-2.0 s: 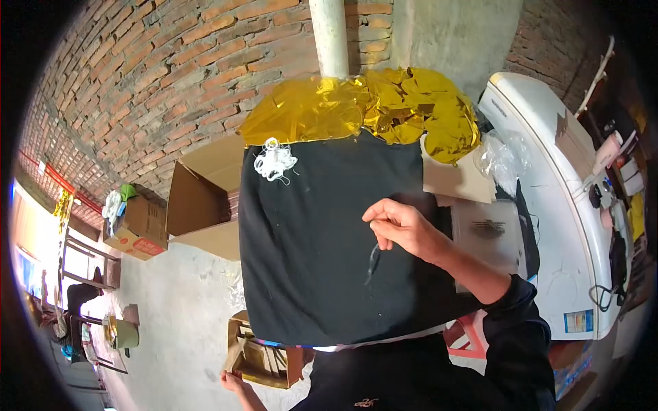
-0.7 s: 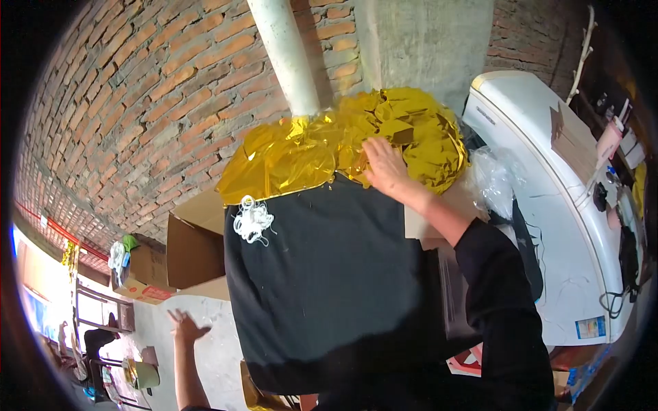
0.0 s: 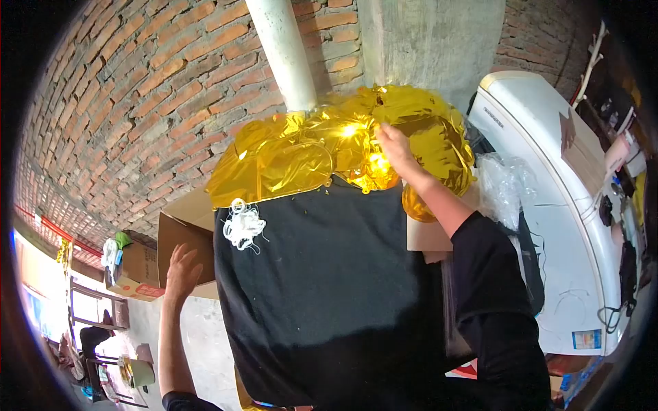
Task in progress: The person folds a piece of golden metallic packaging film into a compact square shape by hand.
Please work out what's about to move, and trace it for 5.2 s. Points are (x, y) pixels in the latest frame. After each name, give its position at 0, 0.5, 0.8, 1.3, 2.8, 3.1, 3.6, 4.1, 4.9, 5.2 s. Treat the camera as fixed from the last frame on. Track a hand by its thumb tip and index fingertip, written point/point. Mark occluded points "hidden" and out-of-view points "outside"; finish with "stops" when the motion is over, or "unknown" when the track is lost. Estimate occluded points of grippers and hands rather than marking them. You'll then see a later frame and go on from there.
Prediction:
gold foil letter A balloon: (350, 149) (349, 150) (354, 159) (332, 229) (334, 318) stops
bundle of white string: (243, 225) (243, 225) (243, 225) (243, 225) (243, 225) (245, 220) (248, 208) (240, 218) stops
left hand: (198, 270)/(193, 250) (314, 192)/(333, 154) (327, 182)/(338, 164) (305, 299)/(317, 269) (305, 300)/(274, 271) (252, 236)/(231, 210) (237, 211)/(238, 197) (294, 293)/(286, 266) (309, 304)/(289, 274) (306, 302)/(287, 271)
right hand: (375, 126)/(376, 128) (353, 181)/(347, 170) (372, 150)/(370, 142) (396, 139)/(404, 123) (357, 328)/(340, 301) (356, 322)/(339, 295) (357, 322)/(341, 295) (356, 321)/(341, 294) (365, 308)/(361, 278) (367, 307)/(361, 277)

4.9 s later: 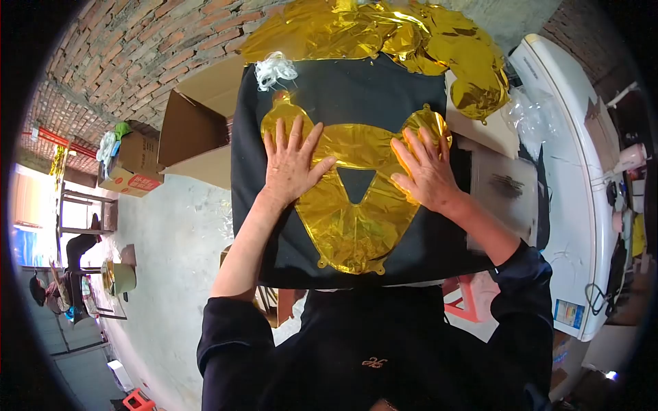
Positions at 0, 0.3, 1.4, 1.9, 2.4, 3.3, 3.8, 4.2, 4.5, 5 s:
left hand: (335, 161)/(320, 125) (332, 159)/(319, 122) (231, 176)/(235, 176) (361, 181)/(357, 148) (365, 183)/(359, 146) (362, 181)/(348, 142) (330, 107)/(316, 76) (307, 75)/(291, 55) (286, 82)/(279, 72) (336, 67)/(327, 45)
right hand: (394, 178)/(397, 142) (396, 177)/(397, 141) (326, 268)/(308, 231) (325, 277)/(305, 238) (373, 280)/(354, 252) (385, 64)/(382, 49) (366, 55)/(361, 53) (361, 52)/(367, 53) (361, 48)/(367, 50) (365, 50)/(374, 49)

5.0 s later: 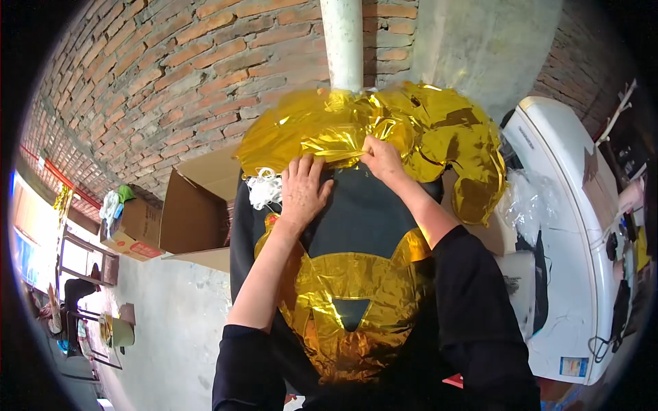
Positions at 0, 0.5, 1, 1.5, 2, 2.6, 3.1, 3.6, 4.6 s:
gold foil number balloon: (314, 132) (311, 133) (310, 132) (308, 133) (307, 131) (306, 130) (305, 128) (303, 128) (289, 130)
left hand: (330, 182)/(320, 158) (331, 155)/(324, 145) (321, 138)/(319, 141) (324, 136)/(319, 149) (323, 139)/(321, 149) (326, 137)/(324, 152) (348, 144)/(329, 147) (347, 134)/(331, 142) (313, 123)/(313, 134)
right hand: (359, 155)/(369, 154) (363, 142)/(363, 138) (366, 153)/(370, 145) (368, 153)/(368, 152) (360, 136)/(365, 133) (361, 130)/(359, 126) (358, 122)/(359, 108) (361, 119)/(353, 105) (330, 150)/(329, 130)

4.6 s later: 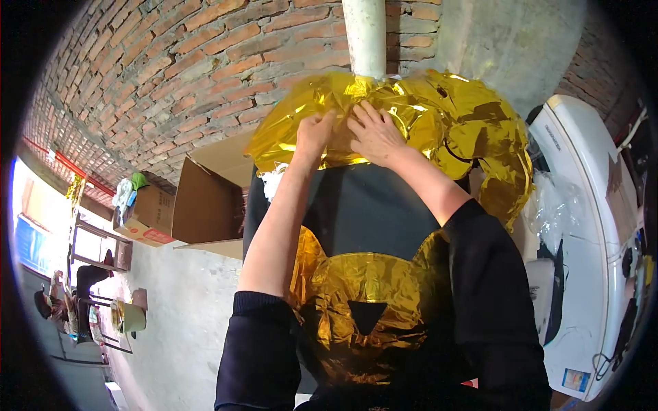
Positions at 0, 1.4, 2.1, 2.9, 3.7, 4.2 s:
gold foil number balloon: (306, 118) (124, 142) (369, 336) (367, 298) (379, 299) (377, 296)
left hand: (332, 111)/(333, 123) (99, 111)/(117, 105) (359, 399)/(373, 392) (327, 353)/(345, 342) (379, 339)/(381, 307) (369, 317)/(376, 289)
right hand: (351, 141)/(350, 119) (329, 144)/(337, 112) (410, 251)/(392, 239) (442, 201)/(435, 195) (435, 204)/(442, 194) (435, 208)/(442, 196)

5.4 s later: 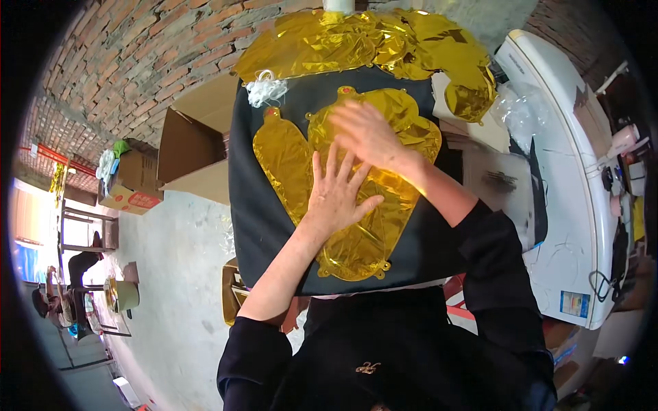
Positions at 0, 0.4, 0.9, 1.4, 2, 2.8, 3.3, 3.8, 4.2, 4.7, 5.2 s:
gold foil number balloon: (468, 87) (468, 87) (475, 78) (469, 66) (473, 316) (385, 211) (298, 124) (315, 148) (326, 158) (350, 164) (347, 173)
left hand: (380, 198)/(369, 158) (379, 199)/(370, 158) (373, 187)/(349, 138) (354, 192)/(350, 157) (420, 230)/(409, 115) (345, 257)/(360, 214) (320, 229)/(337, 204) (350, 216)/(354, 199) (357, 231)/(365, 209) (370, 247)/(381, 221) (384, 265)/(377, 248)
right hand: (341, 136)/(335, 117) (368, 118)/(366, 91) (437, 93)/(456, 86) (476, 79)/(477, 79) (530, 242)/(498, 233) (444, 105)/(434, 99) (364, 49)/(360, 37) (356, 73)/(350, 86) (339, 99)/(332, 94) (375, 89)/(368, 88) (375, 90)/(371, 91)

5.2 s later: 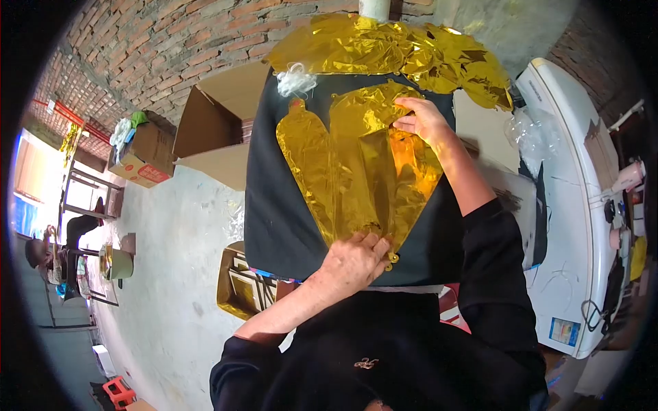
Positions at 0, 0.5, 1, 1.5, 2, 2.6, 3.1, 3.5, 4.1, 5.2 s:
gold foil number balloon: (364, 170) (365, 178) (363, 185) stops
left hand: (388, 262)/(384, 243) (352, 213)/(353, 194) (322, 199)/(324, 181) (322, 202)/(326, 189) (327, 211)/(332, 198) (328, 212)/(333, 198) (322, 192)/(328, 174) (323, 182)/(330, 167) (320, 173)/(325, 158) (375, 169)/(373, 140)
right hand: (399, 97)/(396, 98) (401, 99)/(400, 100) (415, 107)/(415, 100) (409, 226)/(407, 216) (404, 242)/(399, 227) (401, 246)/(398, 225) (413, 221)/(413, 197) (417, 174)/(416, 152) (405, 154)/(400, 142) (404, 148)/(402, 136)

